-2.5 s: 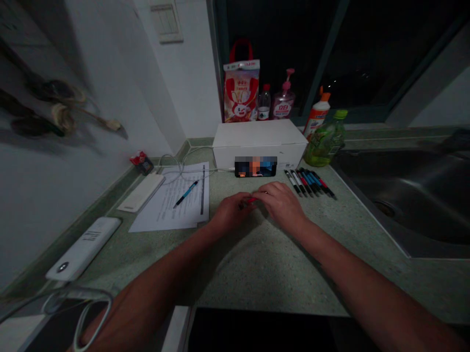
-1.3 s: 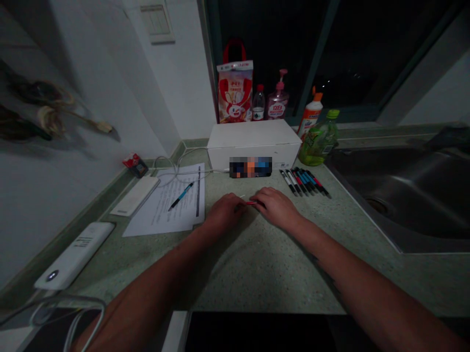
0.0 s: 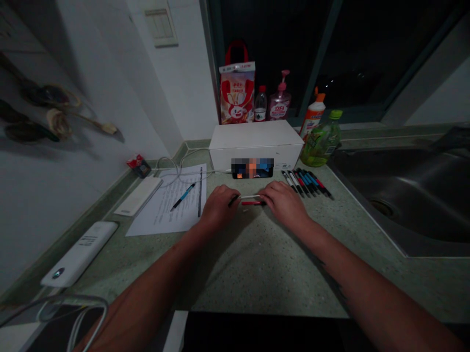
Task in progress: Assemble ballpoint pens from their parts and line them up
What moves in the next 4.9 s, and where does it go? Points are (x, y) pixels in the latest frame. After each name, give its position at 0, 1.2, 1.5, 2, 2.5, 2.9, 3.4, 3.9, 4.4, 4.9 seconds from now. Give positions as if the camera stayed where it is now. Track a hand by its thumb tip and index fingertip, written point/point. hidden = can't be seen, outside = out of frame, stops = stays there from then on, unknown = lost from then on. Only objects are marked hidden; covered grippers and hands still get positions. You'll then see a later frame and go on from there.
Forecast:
black pen grip section: (233, 200) (211, 199) (211, 199) (211, 199) (211, 199) (211, 199) (240, 211) (236, 207) (244, 203) (233, 204)
white ink refill: (250, 197) (252, 196) (253, 194) (253, 191) (255, 193) (255, 195) (258, 217) (254, 216) stops
small pen spring: hidden (223, 235) (223, 242) (223, 254) hidden hidden hidden hidden hidden hidden
left hand: (235, 199)/(237, 197) (222, 217)/(226, 220) (220, 265)/(228, 246) (221, 260)/(226, 247) (218, 240)/(220, 240) (243, 224)/(245, 226) (234, 212)/(233, 212) (233, 210)/(232, 213) (245, 203)/(250, 202) (244, 202)/(248, 201)
right hand: (262, 195)/(258, 197) (263, 198)/(258, 199) (264, 197)/(260, 199) (261, 196)/(258, 195) (262, 197)/(258, 198) (265, 199)/(261, 199) (269, 217)/(265, 217) (263, 216)/(262, 216) (252, 202)/(253, 209) (250, 199)/(254, 206)

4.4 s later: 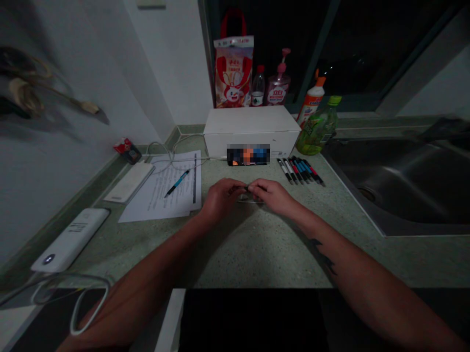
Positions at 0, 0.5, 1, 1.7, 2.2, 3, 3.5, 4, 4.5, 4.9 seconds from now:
black pen grip section: (239, 188) (230, 189) (243, 188) (249, 203) (252, 193) (247, 189) (246, 188) (248, 187) (248, 192) (255, 210)
left hand: (240, 189)/(245, 188) (239, 188)/(243, 187) (241, 188)/(243, 187) (229, 195)/(234, 196) (239, 193)/(242, 193) (243, 190)/(243, 189) (242, 189)/(242, 188) (241, 189)/(242, 188) (243, 195)/(245, 196) (248, 212)/(250, 213)
right hand: (247, 188)/(248, 195) (245, 185)/(249, 192) (245, 185)/(247, 190) (248, 209)/(242, 205) (250, 198)/(249, 196) (248, 188)/(246, 188) (248, 188)/(249, 189) (248, 191)/(247, 189) (251, 188)/(254, 197) (259, 201)/(256, 203)

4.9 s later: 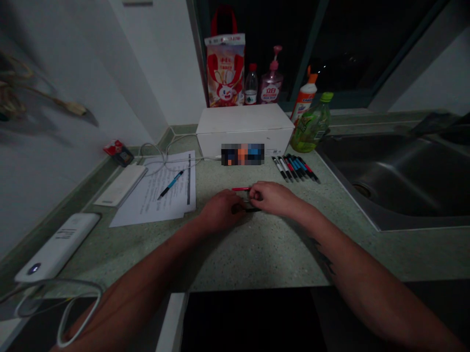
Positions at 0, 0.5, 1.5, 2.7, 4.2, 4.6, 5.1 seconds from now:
red pen barrel: (242, 189) (242, 189) (242, 189) (245, 191) (257, 171) (260, 172) (245, 188)
white ink refill: (246, 201) (246, 201) (245, 201) (246, 202) (249, 203) (241, 177) (236, 188)
left hand: (243, 213)/(246, 214) (236, 198)/(240, 203) (228, 201)/(231, 206) (227, 194)/(229, 199) (236, 202)/(237, 204) (226, 183)/(231, 185) (232, 188)/(237, 187)
right hand: (254, 201)/(251, 202) (256, 201)/(255, 204) (261, 200)/(259, 204) (251, 191)/(251, 191) (254, 175)/(251, 173) (262, 175)/(253, 172) (251, 186)/(242, 187)

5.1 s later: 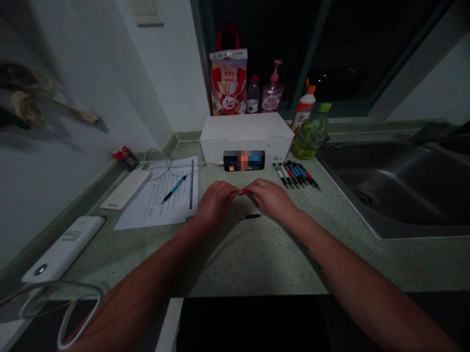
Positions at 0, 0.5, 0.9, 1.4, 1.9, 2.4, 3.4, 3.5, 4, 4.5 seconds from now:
red pen barrel: (246, 193) (259, 180) (254, 181) (251, 184) (253, 184) (249, 192) (248, 191) (247, 192) (247, 191) (255, 186)
black pen grip section: (252, 217) (252, 216) (223, 181) (227, 184) (225, 183) (236, 192) (237, 191) (236, 192) (237, 191) (248, 200)
white ink refill: (238, 193) (251, 171) (248, 178) (243, 183) (241, 183) hidden hidden hidden hidden hidden
left hand: (233, 192)/(239, 192) (252, 221)/(251, 213) (225, 185)/(227, 182) (225, 186)/(228, 184) (224, 186)/(227, 184) (234, 192)/(236, 195) (234, 191)/(232, 189) (233, 192)/(232, 190) (232, 192)/(234, 192) (242, 210)/(244, 208)
right hand: (252, 191)/(243, 191) (260, 183)/(250, 174) (259, 186)/(247, 179) (257, 188)/(245, 183) (259, 187)/(247, 182) (249, 194)/(242, 193) (249, 192)/(242, 192) (249, 192)/(243, 193) (249, 193)/(242, 194) (255, 176)/(255, 169)

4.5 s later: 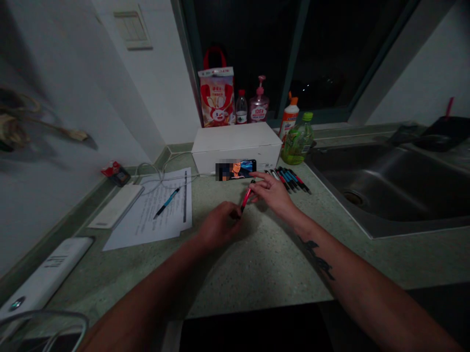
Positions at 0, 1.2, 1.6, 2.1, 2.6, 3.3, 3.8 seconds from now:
red pen barrel: (248, 195) (246, 192) (243, 196) (242, 198) (245, 187) (300, 176) (303, 177)
black pen grip section: (242, 209) (233, 192) (231, 200) (243, 215) (247, 205) (288, 194) (313, 187)
blue pen barrel: (171, 198) (171, 198) (171, 198) (171, 198) (171, 198) (177, 191) (232, 200)
black pen grip section: (160, 210) (160, 210) (160, 210) (160, 210) (160, 210) (196, 207) (218, 205)
left hand: (237, 220)/(239, 217) (224, 200)/(227, 201) (225, 203)/(226, 200) (245, 217)/(238, 216) (240, 209)/(234, 210) (173, 199)/(170, 197) (222, 203)/(226, 199)
right hand: (248, 185)/(248, 177) (248, 194)/(244, 194) (244, 194)/(245, 192) (235, 197)/(238, 190) (244, 191)/(242, 173) (301, 176)/(298, 173) (239, 199)/(234, 192)

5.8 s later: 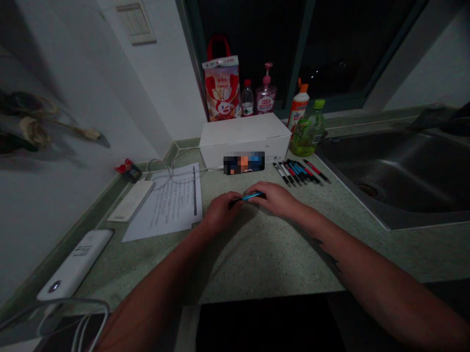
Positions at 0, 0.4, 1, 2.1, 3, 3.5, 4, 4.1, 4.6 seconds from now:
blue pen barrel: (253, 196) (250, 196) (260, 189) hidden (255, 197) (253, 203) stops
black pen grip section: (236, 200) (236, 199) (226, 195) hidden hidden (238, 201) (237, 199) (235, 199) (230, 200)
white ink refill: hidden hidden (241, 190) (244, 197) (245, 200) (247, 199) (246, 196) stops
left hand: (240, 202)/(243, 200) (239, 201)/(243, 199) (229, 196)/(232, 194) (243, 201)/(245, 201) (243, 205)/(248, 203) (239, 206)/(242, 203) (235, 200)/(238, 200) stops
right hand: (249, 198)/(245, 196) (249, 196)/(246, 197) (259, 190)/(253, 188) (252, 194)/(243, 198) (259, 195)/(254, 198) (257, 203)/(254, 203) (247, 198)/(243, 196) (250, 194)/(247, 197) (255, 190)/(251, 193)

